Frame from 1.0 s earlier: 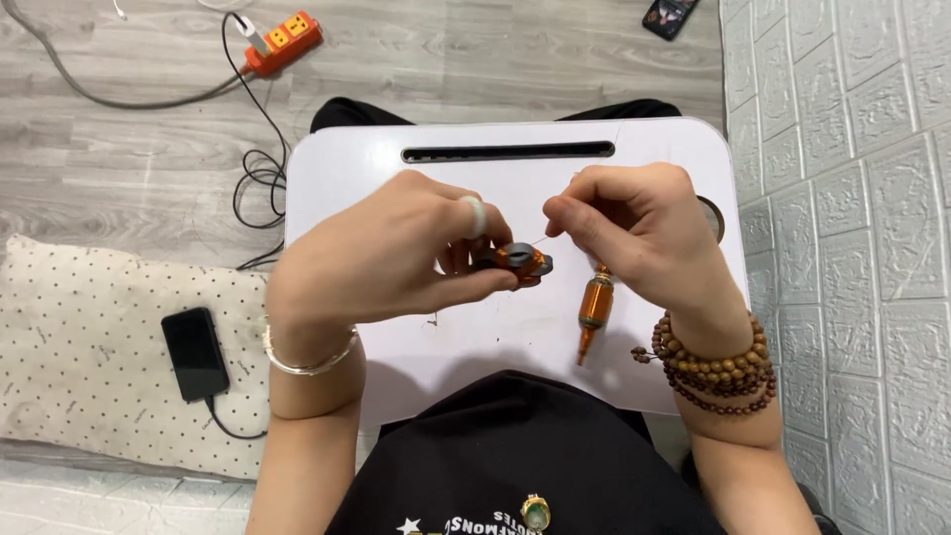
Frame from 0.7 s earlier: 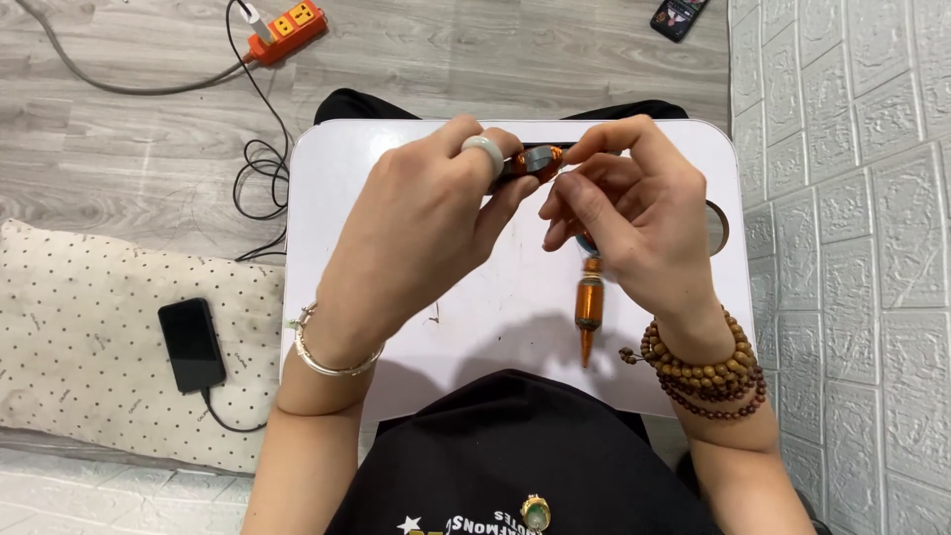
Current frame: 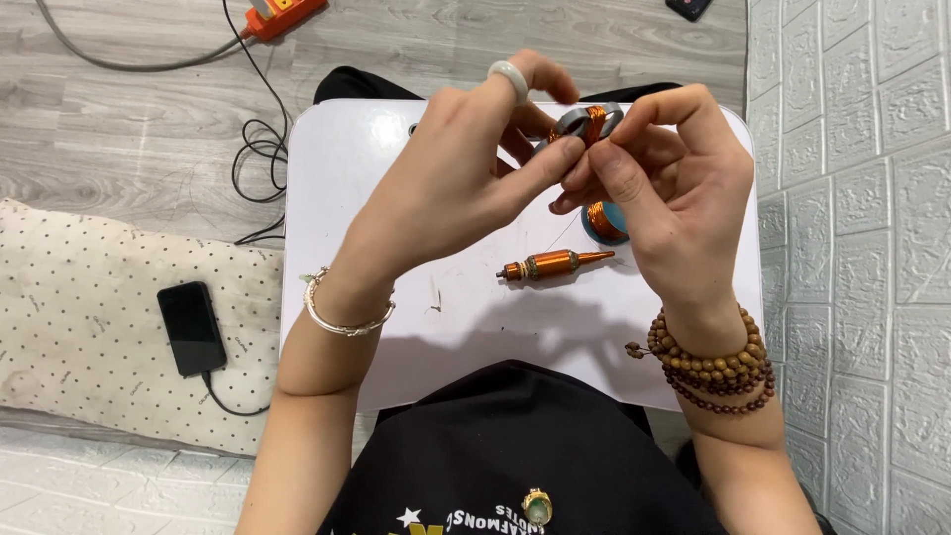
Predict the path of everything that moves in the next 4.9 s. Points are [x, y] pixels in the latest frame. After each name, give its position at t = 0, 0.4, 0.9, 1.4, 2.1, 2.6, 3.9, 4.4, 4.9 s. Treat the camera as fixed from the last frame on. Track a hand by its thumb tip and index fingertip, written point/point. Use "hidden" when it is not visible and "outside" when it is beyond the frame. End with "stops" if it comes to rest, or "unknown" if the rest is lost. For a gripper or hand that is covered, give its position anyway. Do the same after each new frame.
copper-wound motor core with metal loops: [585, 125] [531, 192] [323, 125] [302, 112] [314, 161] [327, 195] [403, 214] stops
copper spindle-shaped armature: [553, 266] [553, 266] [553, 266] [553, 266] [557, 281] [553, 280] [580, 294] stops
thin copper wire strand: hidden hidden hidden hidden [524, 215] [534, 243] hidden hidden hidden
left hand: [572, 147]/[566, 105] [526, 156]/[544, 141] [297, 86]/[323, 94] [278, 101]/[302, 103] [290, 145]/[291, 149] [312, 172]/[322, 174] [574, 313]/[576, 290] [558, 313]/[559, 302] [527, 268]/[517, 269]
right hand: [597, 153]/[626, 136] [579, 175]/[585, 162] [637, 214]/[637, 204] [762, 293]/[749, 293] [850, 316]/[831, 321] [832, 287]/[815, 299] [606, 315]/[605, 303] [577, 316]/[575, 308] [586, 313]/[590, 308]

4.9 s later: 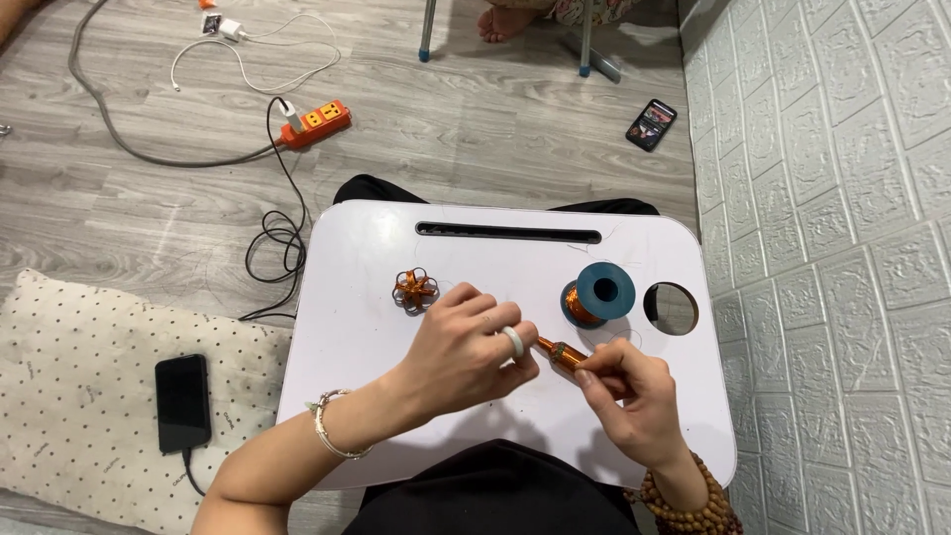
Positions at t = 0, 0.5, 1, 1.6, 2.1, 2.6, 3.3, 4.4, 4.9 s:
thin copper wire strand: hidden [550, 326] [539, 313] [511, 294] [508, 287] [514, 281] [489, 274] [475, 295] [498, 310]
left hand: [528, 338]/[520, 339] [473, 301]/[472, 304] [430, 274]/[417, 286] [346, 249]/[348, 251] [316, 239]/[320, 238] [289, 227]/[293, 230] [236, 210]/[243, 213] unknown
right hand: [579, 382]/[583, 378] [620, 369]/[623, 367] [649, 358]/[654, 355] [673, 351]/[677, 342] [698, 346]/[702, 339] [718, 339]/[722, 338] [725, 339]/[729, 342] [713, 351]/[717, 350] [713, 353]/[719, 350]

